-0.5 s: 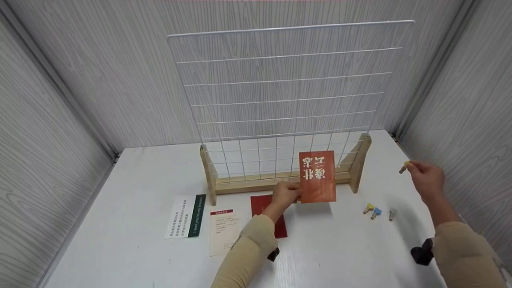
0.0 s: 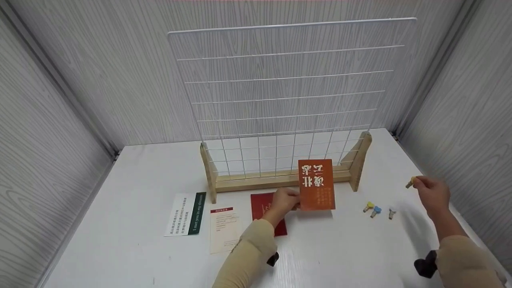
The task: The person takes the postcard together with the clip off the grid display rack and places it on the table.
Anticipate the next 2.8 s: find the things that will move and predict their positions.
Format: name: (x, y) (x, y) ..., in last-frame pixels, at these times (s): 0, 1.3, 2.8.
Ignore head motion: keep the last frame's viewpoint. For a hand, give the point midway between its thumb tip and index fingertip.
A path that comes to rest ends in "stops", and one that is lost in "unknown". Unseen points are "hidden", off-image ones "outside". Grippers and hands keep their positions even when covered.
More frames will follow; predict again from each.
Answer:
orange postcard with white calligraphy: (317, 185) (312, 203) (312, 211)
small wooden clip with yellow top: (410, 183) (406, 211) (403, 215)
left hand: (299, 193) (294, 209) (293, 215)
right hand: (409, 175) (404, 204) (405, 209)

